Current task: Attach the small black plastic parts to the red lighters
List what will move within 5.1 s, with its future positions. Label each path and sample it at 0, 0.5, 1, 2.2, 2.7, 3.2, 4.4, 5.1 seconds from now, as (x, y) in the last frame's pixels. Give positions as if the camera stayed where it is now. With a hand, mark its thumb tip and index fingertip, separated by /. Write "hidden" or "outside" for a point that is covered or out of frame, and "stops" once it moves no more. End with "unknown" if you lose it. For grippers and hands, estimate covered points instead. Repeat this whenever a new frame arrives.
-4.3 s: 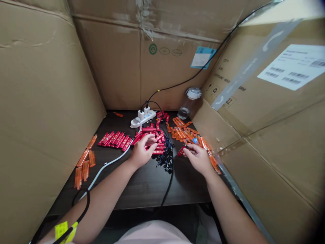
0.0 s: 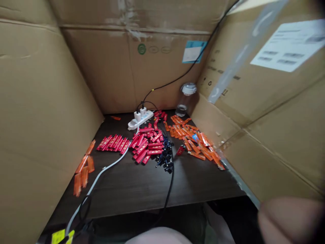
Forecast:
red lighter: (180, 150) (180, 150) (172, 141) (151, 153) (154, 153) (153, 152) hidden (151, 151)

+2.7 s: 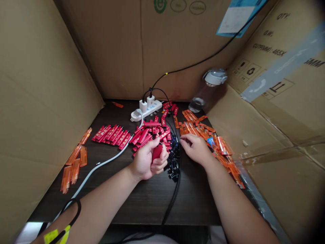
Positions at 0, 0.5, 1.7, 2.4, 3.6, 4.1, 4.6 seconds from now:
right hand: (181, 140)/(179, 140) (187, 141)/(182, 139) (180, 155)/(178, 154) (182, 147)/(183, 148) (178, 150)/(172, 144) (181, 150)/(179, 143) (177, 150)/(173, 144)

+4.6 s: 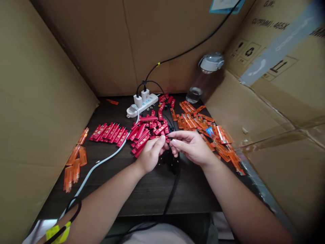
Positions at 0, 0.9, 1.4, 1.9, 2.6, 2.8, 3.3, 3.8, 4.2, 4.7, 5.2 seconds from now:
red lighter: hidden hidden hidden hidden hidden hidden hidden (154, 136) (135, 133) (141, 139) (146, 140)
left hand: (166, 135)/(168, 150) (171, 147)/(172, 144) (173, 147)/(174, 152) (169, 141)/(168, 152) (120, 133)/(122, 131) (119, 135)/(119, 132) (155, 150)/(156, 149) (154, 141)/(157, 139) (142, 133)/(142, 133) (148, 137)/(147, 134) (152, 139)/(153, 137)
right hand: (172, 142)/(169, 137) (174, 144)/(165, 139) (174, 146)/(164, 142) (170, 145)/(160, 136) (176, 135)/(173, 126) (176, 134)/(173, 126) (174, 135)/(170, 129) (174, 136)/(169, 131) (179, 135)/(174, 134) (176, 141)/(175, 143) (175, 136)/(178, 141)

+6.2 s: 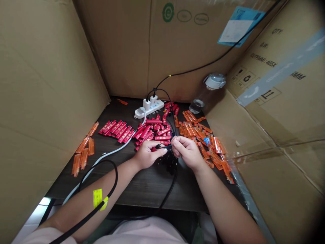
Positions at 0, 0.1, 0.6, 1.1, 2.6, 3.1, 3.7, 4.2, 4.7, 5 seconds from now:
red lighter: (155, 148) (154, 146) (158, 143) (161, 144) (163, 145) (162, 146) (163, 148) stops
left hand: (168, 149)/(163, 156) (167, 147)/(164, 154) (164, 145)/(166, 138) (164, 145)/(168, 139) (164, 147)/(170, 137) (165, 147)/(170, 137) (166, 150)/(173, 140) (167, 151)/(174, 140) stops
right hand: (174, 141)/(174, 146) (175, 140)/(172, 143) (175, 139)/(174, 141) (173, 141)/(171, 142) (170, 146)/(166, 147) (171, 147)/(166, 145) (172, 151)/(169, 149) (171, 149)/(170, 151) (171, 150)/(172, 153) (171, 149)/(172, 153)

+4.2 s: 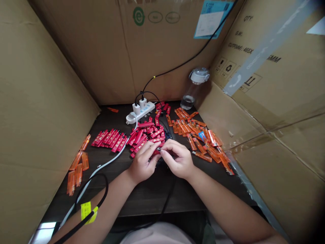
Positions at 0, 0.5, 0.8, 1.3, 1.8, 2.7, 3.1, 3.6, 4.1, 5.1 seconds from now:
red lighter: (155, 152) (156, 153) (156, 153) (156, 153) (156, 152) (157, 152) (136, 138) (137, 140) (139, 140) (146, 145)
left hand: (160, 154)/(164, 142) (160, 154)/(165, 145) (160, 154)/(165, 144) (161, 154)/(166, 145) (161, 154)/(165, 145) (160, 154)/(165, 145) (140, 135)/(141, 134) (141, 136)/(139, 136) (143, 137)/(142, 136) (156, 145)/(153, 142)
right hand: (163, 152)/(161, 154) (163, 152)/(164, 156) (163, 152)/(164, 156) (162, 150)/(163, 156) (162, 148)/(162, 151) (162, 148)/(164, 150) (162, 163)/(160, 165) (158, 159)/(157, 159) (154, 156)/(153, 156) (165, 145)/(166, 138)

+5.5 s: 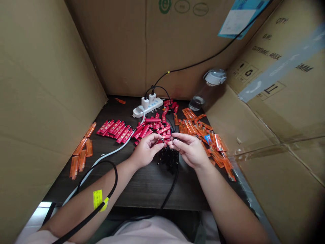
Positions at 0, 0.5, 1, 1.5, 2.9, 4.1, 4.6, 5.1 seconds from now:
red lighter: (156, 142) (157, 142) (160, 144) (160, 144) (161, 144) (146, 143) stops
left hand: (166, 144)/(165, 140) (165, 143)/(164, 140) (167, 146)/(167, 142) (166, 146)/(167, 141) (165, 147)/(167, 138) (151, 133)/(153, 140) (148, 132)/(150, 143) (150, 132)/(153, 143)
right hand: (174, 141)/(173, 135) (173, 141)/(171, 135) (168, 144)/(167, 140) (169, 145)/(168, 142) (171, 144)/(169, 142) (163, 161)/(160, 160) (162, 154)/(159, 153) (159, 155)/(160, 156)

